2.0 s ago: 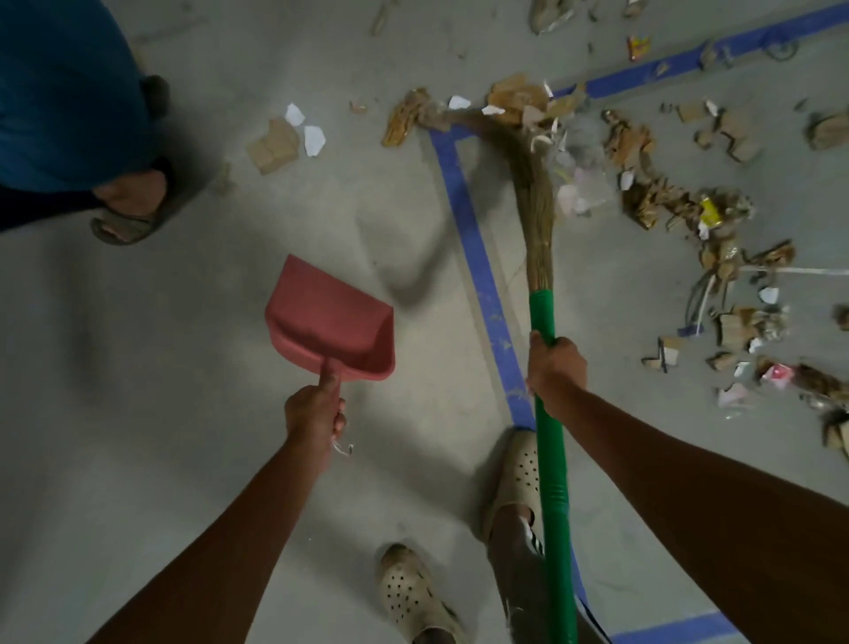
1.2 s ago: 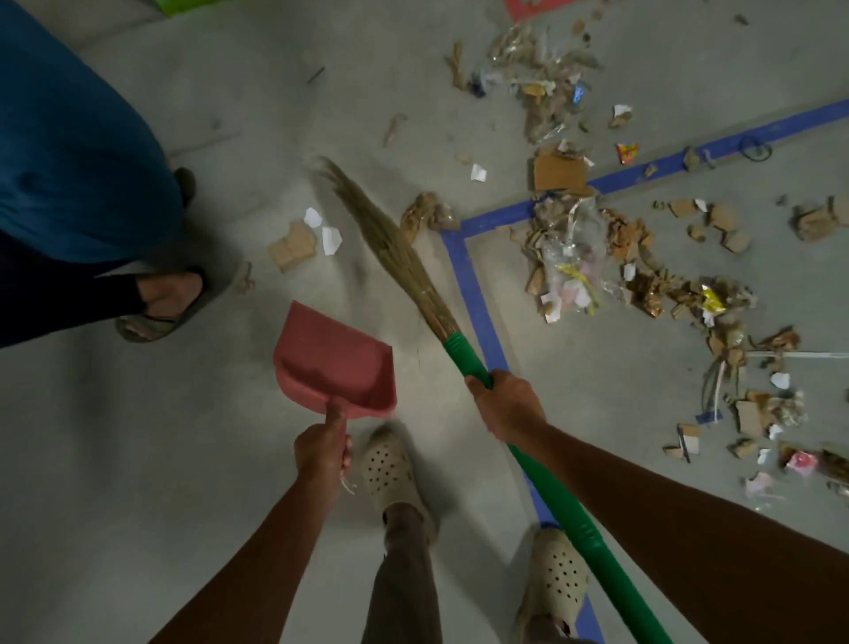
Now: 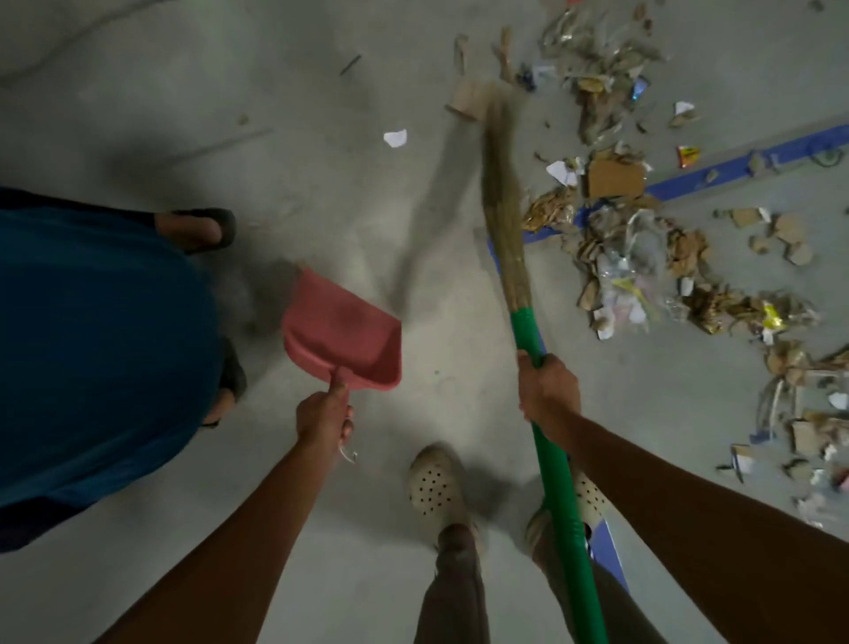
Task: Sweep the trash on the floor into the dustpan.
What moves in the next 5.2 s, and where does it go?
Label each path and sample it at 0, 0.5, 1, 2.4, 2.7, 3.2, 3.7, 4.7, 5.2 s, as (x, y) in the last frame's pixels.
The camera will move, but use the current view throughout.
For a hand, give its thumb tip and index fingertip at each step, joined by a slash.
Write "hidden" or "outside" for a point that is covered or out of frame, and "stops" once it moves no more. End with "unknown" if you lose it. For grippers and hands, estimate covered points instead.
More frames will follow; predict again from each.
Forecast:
red plastic dustpan: (341, 332) (364, 368) (382, 341) (674, 299) (661, 317) (610, 347) (685, 350) (820, 398) (816, 425)
grass broom with green handle: (525, 325) (436, 351) (566, 305) (825, 458) (780, 466) (713, 484) outside outside outside
crumpled clear plastic bag: (634, 255) (634, 255) (634, 255) outside (848, 175) (797, 163) stops
left hand: (348, 365)/(349, 403) (375, 394)/(384, 427) (395, 370)/(403, 405) (652, 331)/(628, 360) (639, 350)/(608, 377) (595, 380)/(569, 409) (668, 382)/(636, 412) (792, 425)/(755, 448) (784, 445)/(756, 467)
right hand: (517, 345)/(524, 373) (449, 365)/(469, 375) (563, 318)/(559, 347) (816, 478)/(790, 501) (772, 491)/(746, 511) (708, 497)/(697, 524) outside outside outside

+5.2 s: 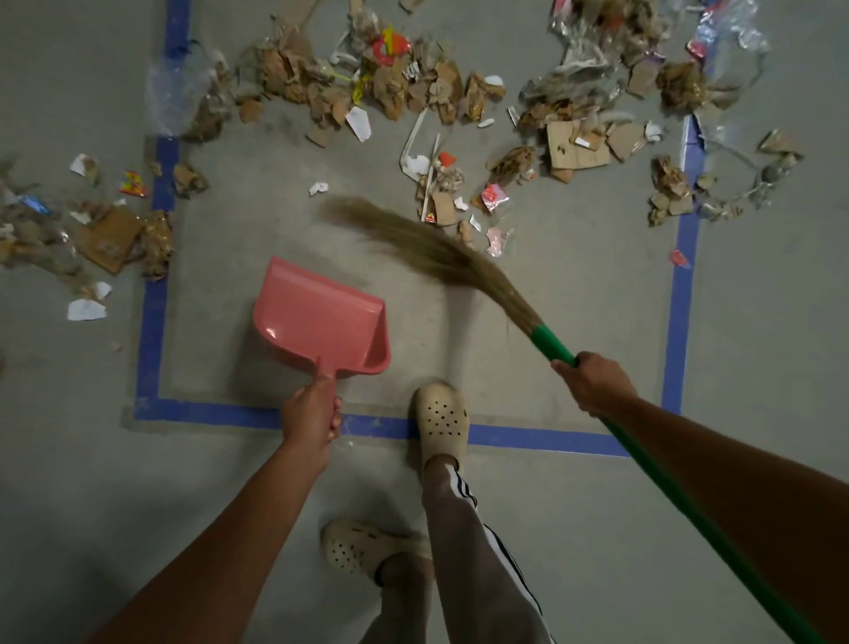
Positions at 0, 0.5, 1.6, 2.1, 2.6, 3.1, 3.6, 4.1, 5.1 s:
red plastic dustpan: (322, 320) (340, 302) (244, 365) (135, 464) (95, 530) outside outside outside outside
grass broom with green handle: (549, 344) (517, 295) (373, 364) (349, 316) (290, 430) (80, 491) (100, 456) outside outside
rectangular brown cardboard piece: (109, 238) (109, 238) (109, 238) (109, 238) (109, 238) (47, 252) (52, 216) stops
left hand: (327, 357)/(334, 393) (343, 338)/(348, 375) (260, 399)/(273, 434) (156, 493)/(186, 523) (124, 557)/(152, 580) outside outside outside outside
right hand: (555, 359)/(574, 380) (520, 325)/(531, 349) (384, 381)/(409, 389) (353, 338)/(373, 355) (295, 448)/(328, 442) (92, 511)/(142, 504) (108, 462)/(143, 453) (3, 421)/(49, 419) outside

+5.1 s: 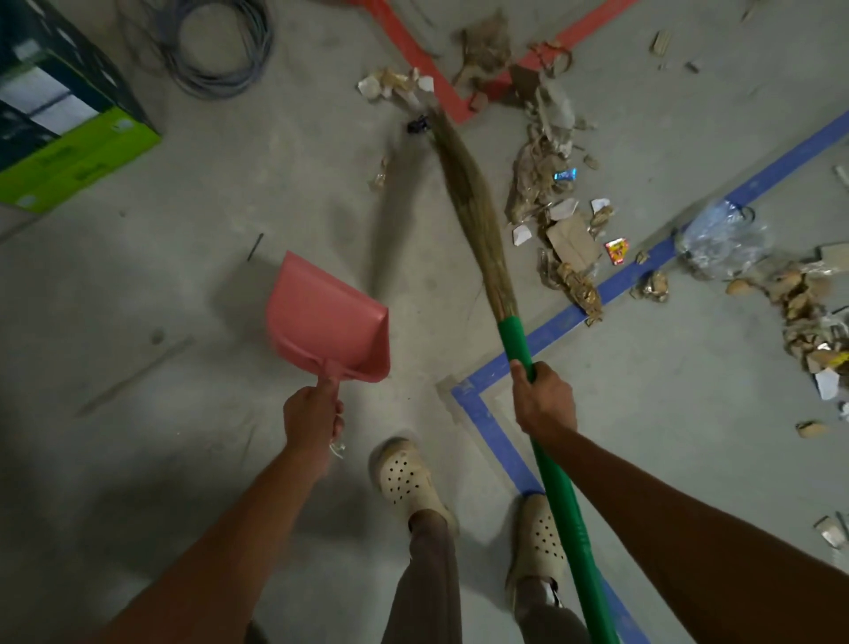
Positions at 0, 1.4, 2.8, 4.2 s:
red plastic dustpan: (328, 321) (298, 393) (316, 267) (561, 271)
grass broom with green handle: (513, 336) (451, 363) (465, 290) (646, 402)
left hand: (336, 366)/(336, 400) (312, 433)/(328, 468) (319, 304)/(317, 336) (540, 303)/(518, 332)
right hand: (514, 356)/(521, 385) (459, 382)/(475, 405) (465, 303)/(467, 327) (642, 422)/(632, 448)

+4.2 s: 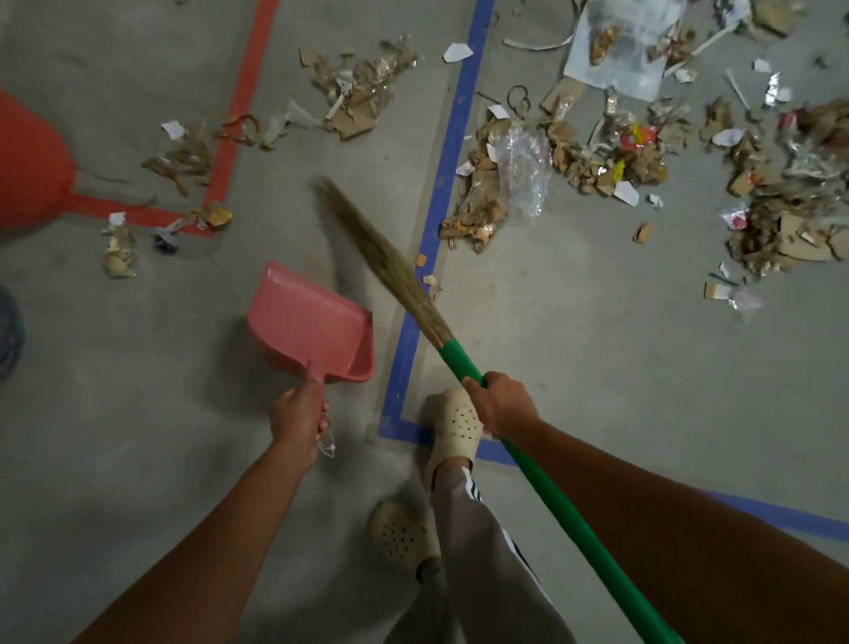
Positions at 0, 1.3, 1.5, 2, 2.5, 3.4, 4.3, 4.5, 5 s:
red plastic dustpan: (312, 327) (449, 236) (369, 261) (134, 346) (110, 344) (274, 208) (372, 170) (423, 114) (442, 140)
grass broom with green handle: (459, 359) (630, 248) (536, 249) (268, 309) (257, 306) (417, 208) (581, 207) (630, 191) (579, 235)
left hand: (318, 361)/(320, 396) (451, 275)/(459, 312) (377, 310)/(388, 343) (194, 394)/(207, 405) (145, 366)/(165, 376) (282, 234)/(293, 258) (377, 204)/(381, 238) (428, 157)/(430, 202) (440, 172)/(441, 204)
right hand: (465, 376)/(477, 399) (634, 268)/(633, 295) (543, 270)/(550, 295) (286, 324)/(302, 330) (266, 313)/(277, 327) (419, 226)/(416, 238) (584, 220)/(583, 246) (635, 209)/(630, 242) (589, 247)/(597, 262)

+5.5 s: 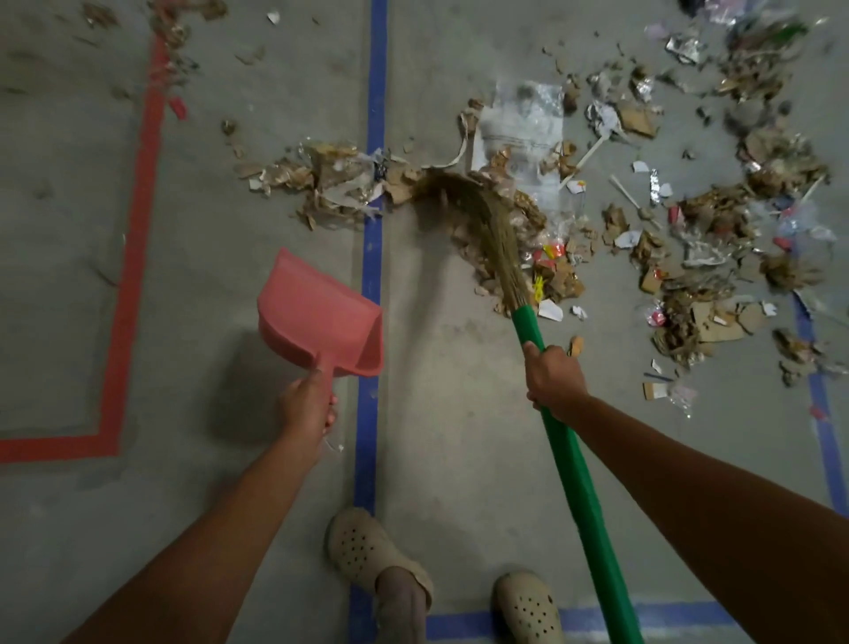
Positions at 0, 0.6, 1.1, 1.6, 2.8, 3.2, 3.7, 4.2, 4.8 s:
red plastic dustpan: (321, 319) (166, 257) (162, 260) (208, 169) outside outside outside outside (12, 131)
grass broom with green handle: (527, 324) (394, 239) (343, 270) (434, 165) (71, 344) (27, 303) (37, 337) (111, 177) (249, 143)
flat translucent plastic packet: (521, 133) (512, 114) (512, 114) (530, 104) hidden hidden hidden hidden (540, 130)
left hand: (324, 352)/(333, 385) (177, 292)/(196, 332) (177, 286)/(193, 318) (217, 201)/(225, 233) outside outside outside outside (20, 166)/(25, 188)
right hand: (528, 341)/(532, 368) (397, 258)/(410, 286) (350, 275)/(368, 294) (437, 178)/(440, 198) (79, 350)/(112, 358) (36, 317)/(66, 331) (46, 344)/(77, 357) (119, 191)/(134, 217) (250, 150)/(265, 175)

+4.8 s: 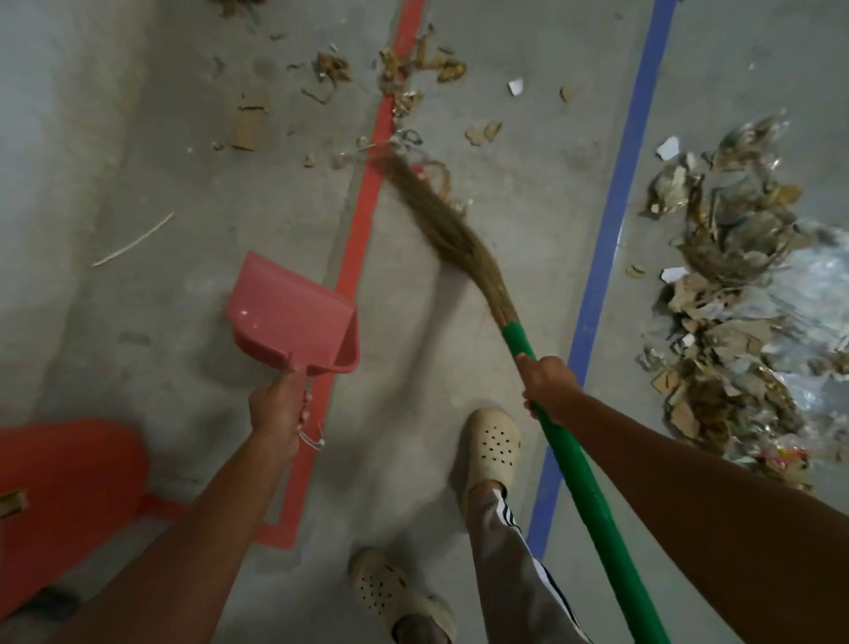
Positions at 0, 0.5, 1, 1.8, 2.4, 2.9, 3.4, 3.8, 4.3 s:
red plastic dustpan: (295, 316) (276, 267) (76, 337) (52, 288) (135, 203) (239, 134) (316, 67) (428, 56) (530, 60)
grass broom with green handle: (517, 340) (484, 267) (205, 294) (255, 253) (279, 241) (446, 204) (521, 146) (541, 218) (682, 239)
left hand: (298, 356)/(302, 386) (283, 302)/(291, 337) (95, 366)/(110, 395) (65, 319)/(80, 349) (143, 237)/(150, 269) (240, 167)/(239, 200) (304, 116)/(300, 138) (404, 99)/(401, 114) (492, 100)/(489, 112)
right hand: (520, 355)/(529, 383) (491, 292)/(488, 316) (213, 310)/(230, 336) (255, 265)/(265, 301) (288, 250)/(293, 276) (444, 216)/(433, 241) (514, 165)/(490, 188) (538, 227)/(523, 252) (673, 254)/(643, 269)

